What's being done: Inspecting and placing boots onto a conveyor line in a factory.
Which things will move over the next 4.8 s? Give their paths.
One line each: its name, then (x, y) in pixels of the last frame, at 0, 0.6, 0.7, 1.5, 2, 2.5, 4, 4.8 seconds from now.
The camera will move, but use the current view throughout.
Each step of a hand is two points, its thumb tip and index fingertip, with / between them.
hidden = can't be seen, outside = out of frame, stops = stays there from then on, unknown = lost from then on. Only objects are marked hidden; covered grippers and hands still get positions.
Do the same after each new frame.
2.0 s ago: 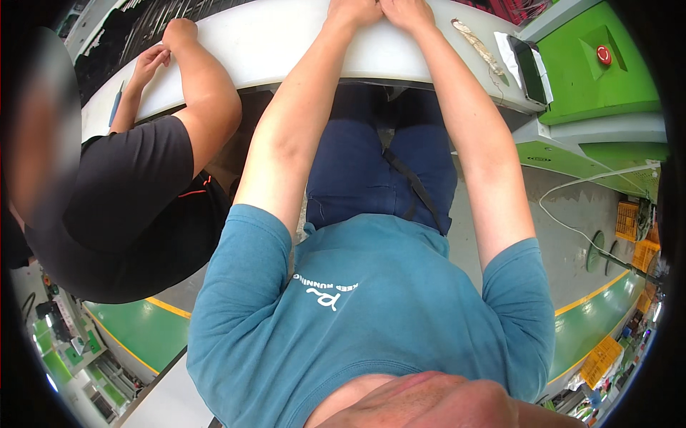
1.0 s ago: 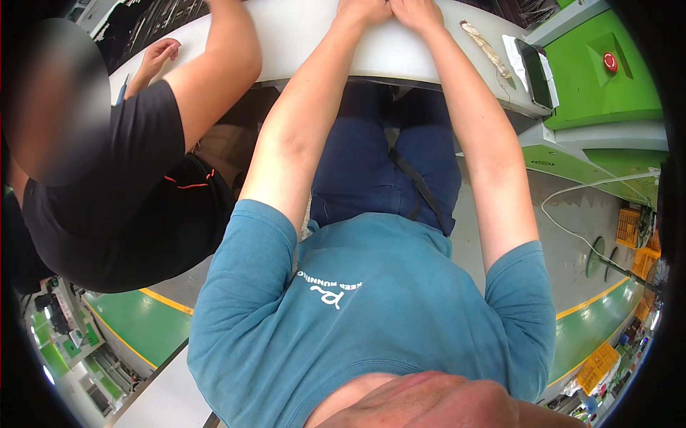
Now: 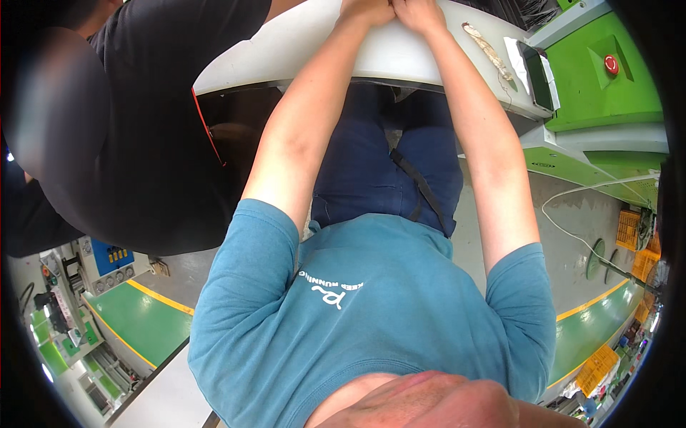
left hand: outside outside outside (394, 2)/outside (390, 1)/outside outside outside outside

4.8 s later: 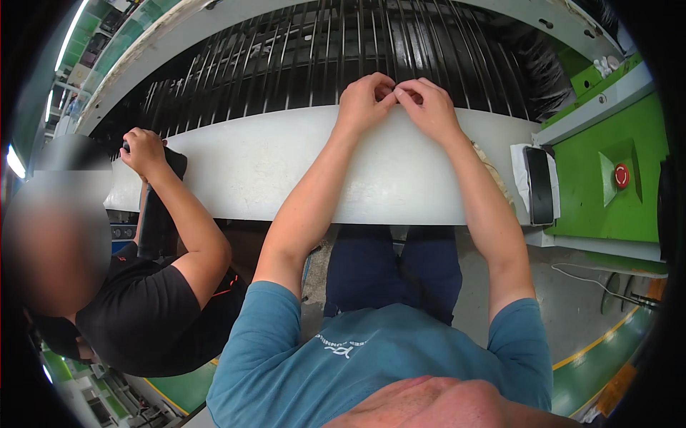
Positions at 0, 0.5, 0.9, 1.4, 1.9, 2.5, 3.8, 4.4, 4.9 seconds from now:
left hand: (396, 95)/(390, 86) (399, 101)/(392, 96) (400, 101)/(392, 101) (400, 102)/(392, 102) unknown
right hand: (403, 91)/(403, 89) (404, 100)/(407, 95) (405, 102)/(410, 101) (407, 102)/(410, 100) (407, 103)/(410, 102) (408, 102)/(412, 100) (410, 95)/(408, 89) stops

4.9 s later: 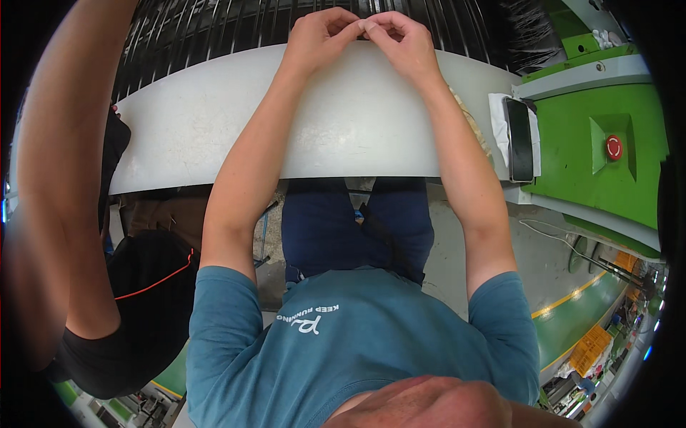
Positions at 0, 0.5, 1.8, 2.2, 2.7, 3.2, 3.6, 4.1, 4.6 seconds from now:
right hand: (362, 25)/(363, 23) (371, 24)/(369, 25) (373, 19)/(376, 19) (374, 17)/(376, 19) (377, 16)/(378, 16) (376, 18)/(377, 17) (376, 18)/(375, 18) (376, 17)/(373, 20) (374, 17)/(370, 22)

